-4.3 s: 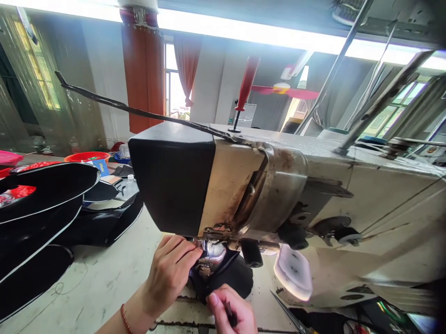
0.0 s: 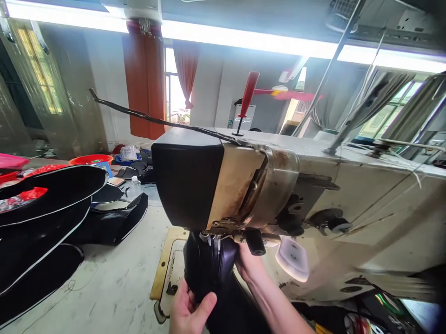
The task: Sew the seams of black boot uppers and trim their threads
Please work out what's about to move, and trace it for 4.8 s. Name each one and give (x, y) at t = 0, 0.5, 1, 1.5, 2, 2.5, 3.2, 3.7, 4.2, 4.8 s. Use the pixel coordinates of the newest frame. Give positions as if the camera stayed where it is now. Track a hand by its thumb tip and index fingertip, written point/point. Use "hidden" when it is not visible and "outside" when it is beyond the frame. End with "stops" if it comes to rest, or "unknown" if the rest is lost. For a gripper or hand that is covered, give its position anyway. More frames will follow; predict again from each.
black boot upper: (213, 283) (218, 281) (208, 266) (219, 281) (228, 279) (224, 284) (209, 282) (210, 293) (171, 190) outside
light blue thread snips: hidden hidden (230, 288) (236, 271) (235, 265) (234, 260) (225, 267) (226, 268) (261, 250) (252, 269)
left hand: (210, 290)/(199, 269) (214, 273)/(204, 263) (206, 278)/(201, 257) (219, 272)/(207, 262) (218, 256)/(208, 249) (214, 249)/(210, 246) (214, 236)/(213, 239) unknown

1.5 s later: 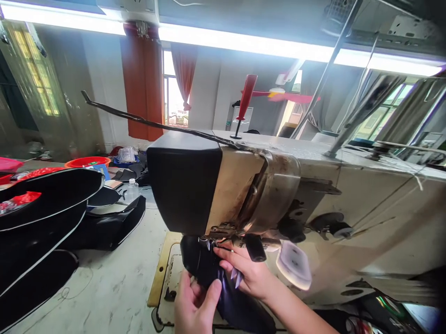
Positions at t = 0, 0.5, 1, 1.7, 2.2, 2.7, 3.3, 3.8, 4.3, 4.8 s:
black boot upper: (220, 288) (228, 284) (225, 290) (208, 286) (209, 299) (167, 194) hidden outside outside outside
scissors with yellow and green handles: (303, 333) (303, 333) (303, 333) (303, 333) (303, 333) (303, 333) (303, 333) (303, 333) (303, 333) outside
light blue thread snips: (236, 276) (235, 270) (234, 265) (225, 273) (227, 273) (262, 253) (252, 272) stops
left hand: (219, 278)/(206, 267) (218, 261)/(207, 254) (214, 253)/(209, 251) (214, 241)/(213, 243) unknown

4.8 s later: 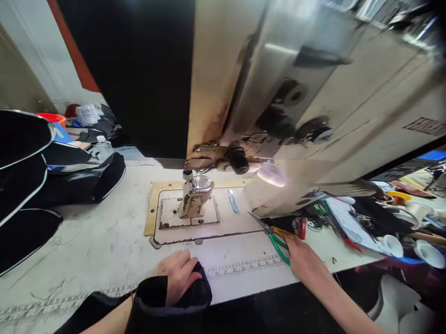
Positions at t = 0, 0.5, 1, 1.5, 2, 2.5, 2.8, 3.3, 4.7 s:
black boot upper: (164, 304) (153, 332) (154, 332) (156, 325) (158, 319) (154, 315) (159, 329) (157, 323) (138, 316)
scissors with yellow and green handles: (273, 235) (231, 282) (222, 282) (216, 275) (201, 275) (186, 275) (202, 273) (195, 271) (165, 277)
left hand: (199, 275)/(196, 264) (193, 280)/(194, 286) (192, 280)/(193, 286) (189, 274)/(191, 280) (189, 268)/(189, 272) (179, 244)/(178, 238) (173, 281)/(170, 279) (167, 276)/(168, 285) (158, 265)/(157, 269)
right hand: (293, 246)/(281, 235) (248, 285)/(248, 276) (242, 276)/(243, 277) (237, 277)/(236, 274) (228, 277)/(226, 275) (218, 280)/(214, 272) (231, 278)/(225, 271) (226, 273)/(221, 268) (215, 271)/(200, 271)

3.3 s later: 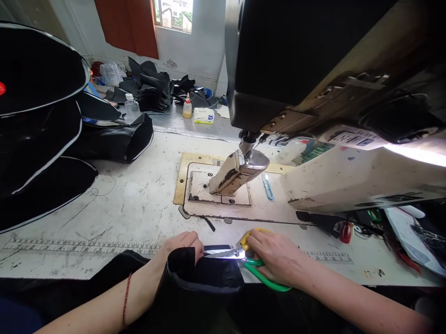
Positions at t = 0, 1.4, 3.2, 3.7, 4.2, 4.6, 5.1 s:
black boot upper: (192, 288) (183, 284) (171, 229) (195, 237) stops
scissors with yellow and green handles: (242, 253) (218, 251) outside (287, 317) (295, 258) (286, 256) (271, 262)
left hand: (197, 246)/(196, 254) (194, 235)/(192, 239) (175, 258)/(185, 256) (237, 266)/(238, 263) (242, 266)/(241, 266) (241, 265)/(236, 265) (243, 258)/(244, 266)
right hand: (257, 257)/(251, 251) (247, 253)/(231, 250) (222, 274)/(228, 284) (272, 282)/(261, 286) (302, 253)/(292, 244) (289, 243)/(290, 248) (274, 252)/(276, 252)

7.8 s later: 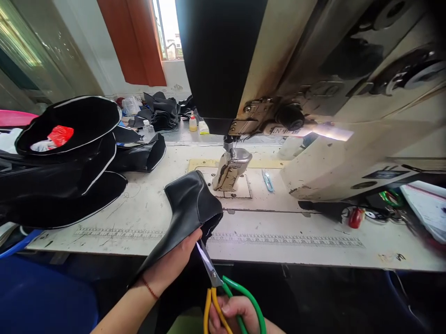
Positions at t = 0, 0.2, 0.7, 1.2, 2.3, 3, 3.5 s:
black boot upper: (183, 218) (183, 216) (185, 211) (182, 212) (179, 210) stops
scissors with yellow and green handles: (217, 283) (215, 281) (205, 264) (202, 256) (204, 252) (197, 243) (201, 244)
left hand: (199, 234)/(204, 229) (198, 236)/(207, 222) (190, 237)/(193, 238) (184, 236)/(186, 237) (182, 218)/(185, 216) (179, 217)/(182, 211) (178, 220)/(183, 216)
right hand: (225, 311)/(216, 326) (220, 313)/(216, 325) (206, 290)/(203, 301) (204, 274)/(199, 283) (199, 268)/(200, 284) (190, 260)/(191, 274) (193, 260)/(194, 275)

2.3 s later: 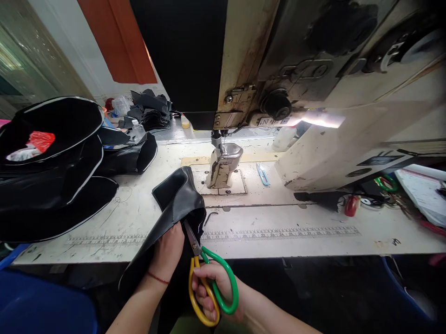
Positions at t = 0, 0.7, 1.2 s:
scissors with yellow and green handles: (199, 253) (191, 245) (195, 245)
right hand: (194, 271)/(195, 288) (185, 263)/(186, 278) (187, 263)/(189, 279)

